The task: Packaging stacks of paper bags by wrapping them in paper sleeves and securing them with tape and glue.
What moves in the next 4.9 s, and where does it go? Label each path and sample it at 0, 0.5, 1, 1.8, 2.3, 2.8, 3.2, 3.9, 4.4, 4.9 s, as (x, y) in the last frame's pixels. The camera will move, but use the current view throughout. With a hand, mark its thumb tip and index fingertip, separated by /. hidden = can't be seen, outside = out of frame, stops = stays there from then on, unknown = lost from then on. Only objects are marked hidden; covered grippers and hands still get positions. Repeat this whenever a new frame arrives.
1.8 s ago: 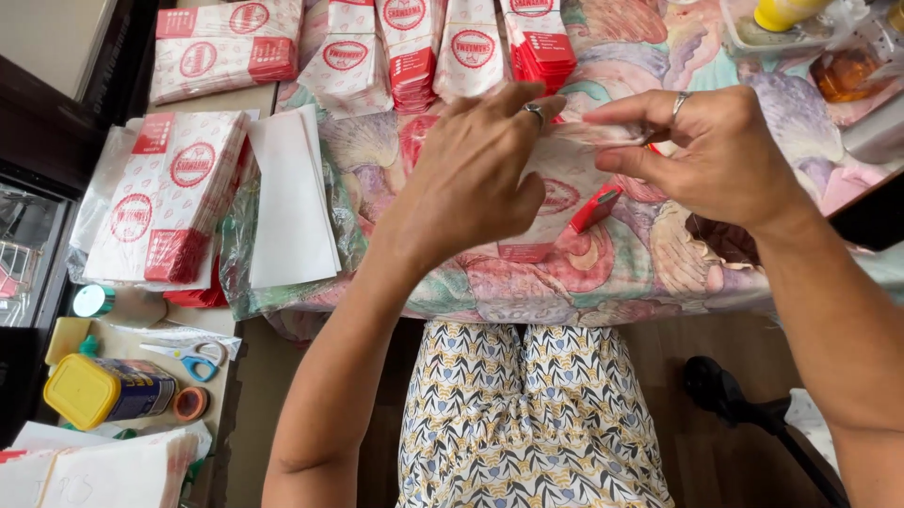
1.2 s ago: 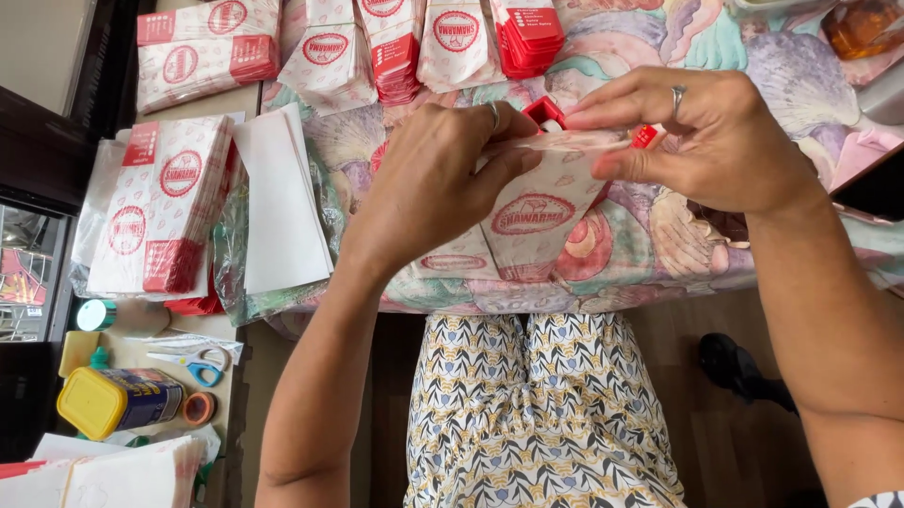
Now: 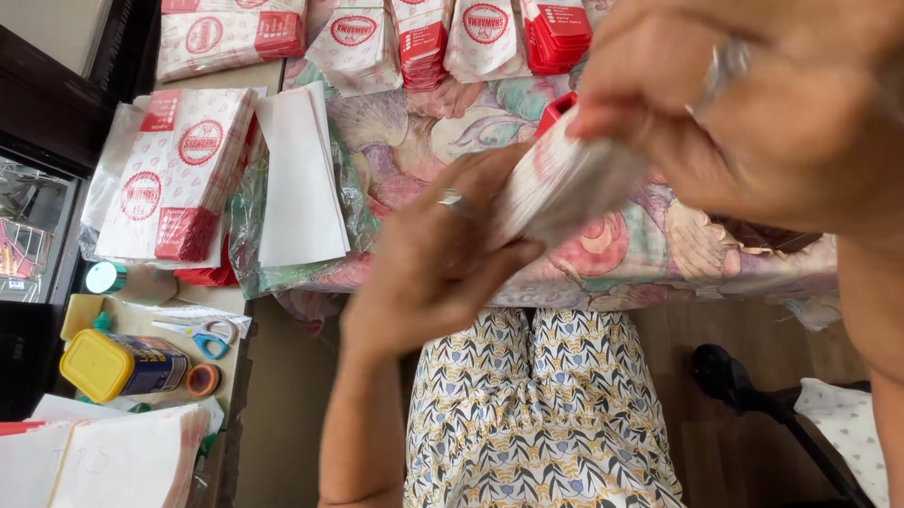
plastic-wrapped pack of shawarma bags: (565, 183) (534, 185) (509, 186) (469, 227) (482, 195) (458, 210) (513, 190) stops
left hand: (533, 244)/(524, 156) (240, 190)/(232, 134) (533, 207)/(522, 183) (428, 200)/(383, 168) (414, 176)/(320, 187) (414, 193)/(322, 192) (404, 190)/(383, 199) (402, 187)/(381, 178) (401, 187)/(380, 173) (403, 183)/(388, 167)

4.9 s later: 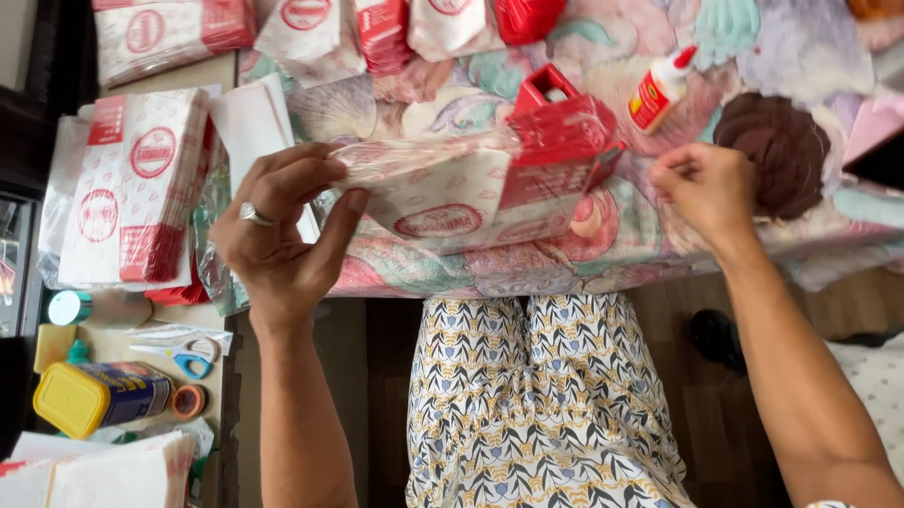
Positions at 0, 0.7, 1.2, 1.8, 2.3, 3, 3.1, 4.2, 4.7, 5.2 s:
plastic-wrapped pack of shawarma bags: (477, 176) (397, 234) (406, 216) (440, 202) (454, 178) (471, 159) (472, 154) (489, 144) stops
left hand: (354, 178)/(332, 163) (259, 177)/(315, 157) (335, 174)/(316, 160) (355, 192)/(300, 158) (386, 178)/(328, 57) (404, 102)/(403, 87) (402, 105)/(404, 94) (397, 103)/(391, 103) (399, 105)/(388, 102) (398, 107)/(385, 98)
right hand: (661, 162)/(659, 157) (364, 153)/(397, 136) (370, 115)/(392, 90) (383, 143)/(374, 141) (506, 133)/(489, 87) unknown

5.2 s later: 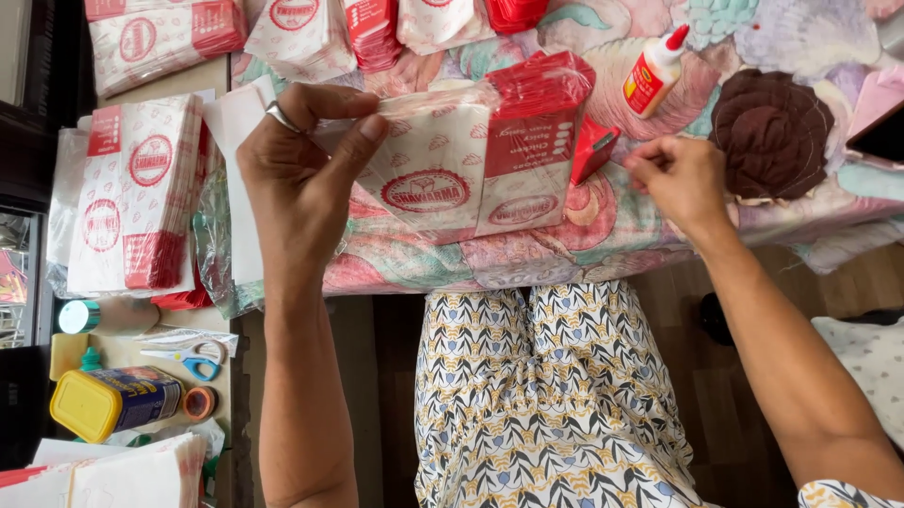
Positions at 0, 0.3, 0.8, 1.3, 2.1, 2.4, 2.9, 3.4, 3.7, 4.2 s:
plastic-wrapped pack of shawarma bags: (473, 152) (447, 174) (392, 230) (428, 212) (466, 165) (443, 215) (455, 232) (433, 237) (451, 240) (385, 240)
left hand: (380, 115)/(367, 107) (348, 141)/(361, 111) (345, 195)/(357, 111) (377, 169)/(370, 148) (436, 224)/(427, 186) (405, 221)/(356, 175) (463, 243)/(437, 197) (401, 266)/(352, 245) (423, 314)/(422, 313) (301, 303)/(299, 294)
right hand: (627, 154)/(633, 156) (653, 50)/(670, 59) (398, 133)/(417, 121) (419, 105)/(417, 106) (528, 114)/(502, 59) (471, 91)/(454, 70) (448, 208)/(431, 166) (445, 203)/(437, 154) (453, 157)/(477, 138) (472, 160)/(458, 142)

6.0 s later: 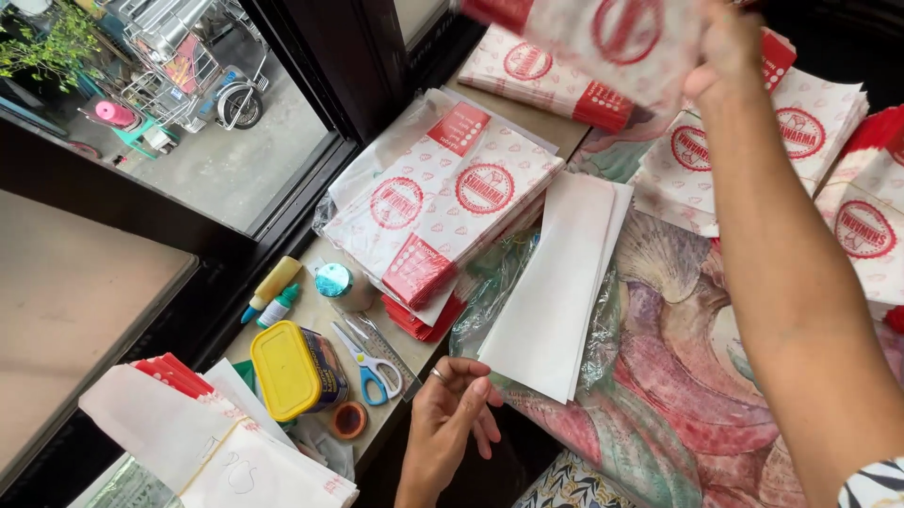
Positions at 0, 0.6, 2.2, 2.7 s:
plastic-wrapped pack of shawarma bags: (441, 198) (441, 198) (495, 293) outside
left hand: (483, 377)/(487, 376) (433, 344)/(426, 334) (553, 437)/(541, 420) outside/(738, 503)

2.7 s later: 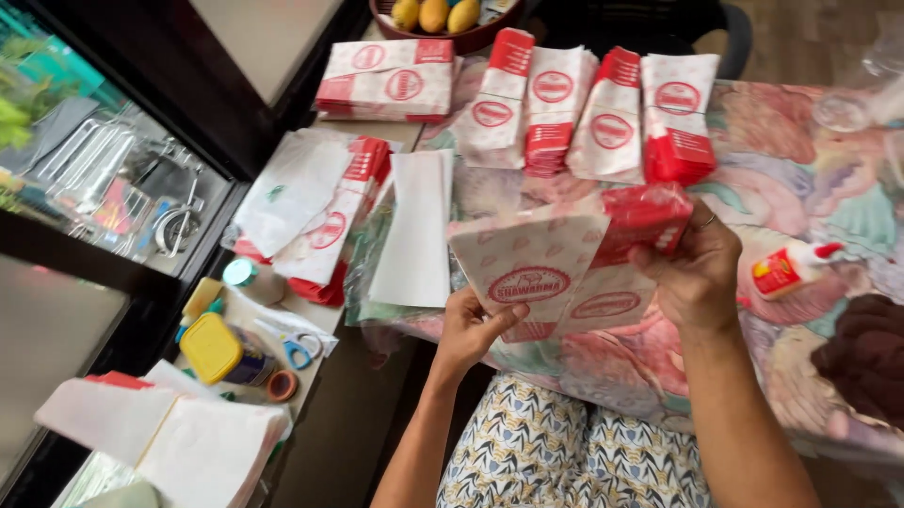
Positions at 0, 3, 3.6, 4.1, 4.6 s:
plastic-wrapped pack of shawarma bags: (569, 264) (393, 77) stops
translucent plastic sleeves: (290, 190) (290, 190) (290, 190) (265, 173) (433, 118)
left hand: (523, 310)/(525, 294) (528, 393)/(528, 400) (535, 397)/(530, 406) (524, 400)/(524, 403) (535, 398)/(528, 404)
right hand: (633, 253)/(659, 210) (379, 98)/(394, 107) (342, 194)/(328, 162) (271, 145)/(300, 146) (473, 40)/(473, 50)

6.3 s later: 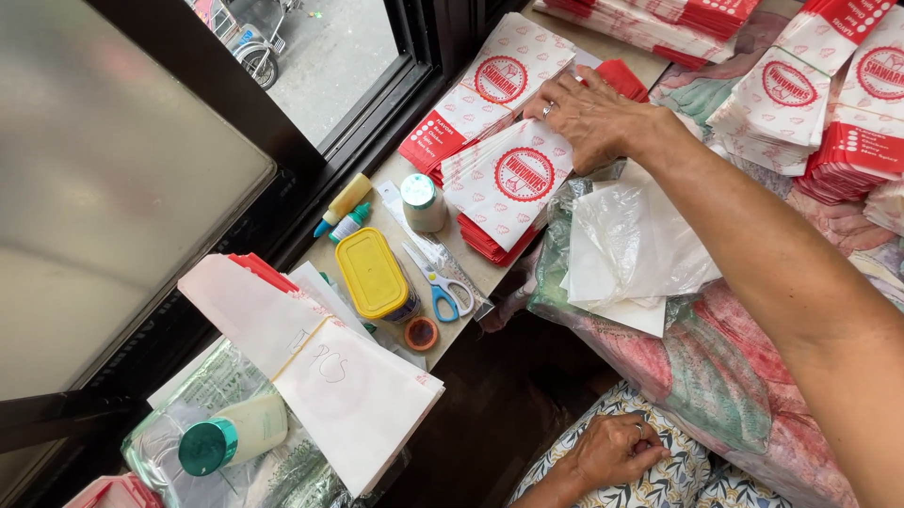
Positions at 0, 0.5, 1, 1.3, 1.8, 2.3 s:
rubber-banded bundle of shawarma bags: (540, 155) (556, 154) (657, 71) (857, 215) (815, 413) (829, 387)
left hand: (670, 452)/(657, 447) (666, 453)/(649, 450) (663, 450)/(648, 447) (674, 462)/(658, 454) (741, 375)/(775, 349) (812, 372)/(785, 325)
right hand: (564, 165)/(527, 120) (573, 133)/(592, 118) (707, 81)/(707, 68) (899, 186)/(861, 175) (898, 474)/(874, 418) (848, 491)/(893, 459)

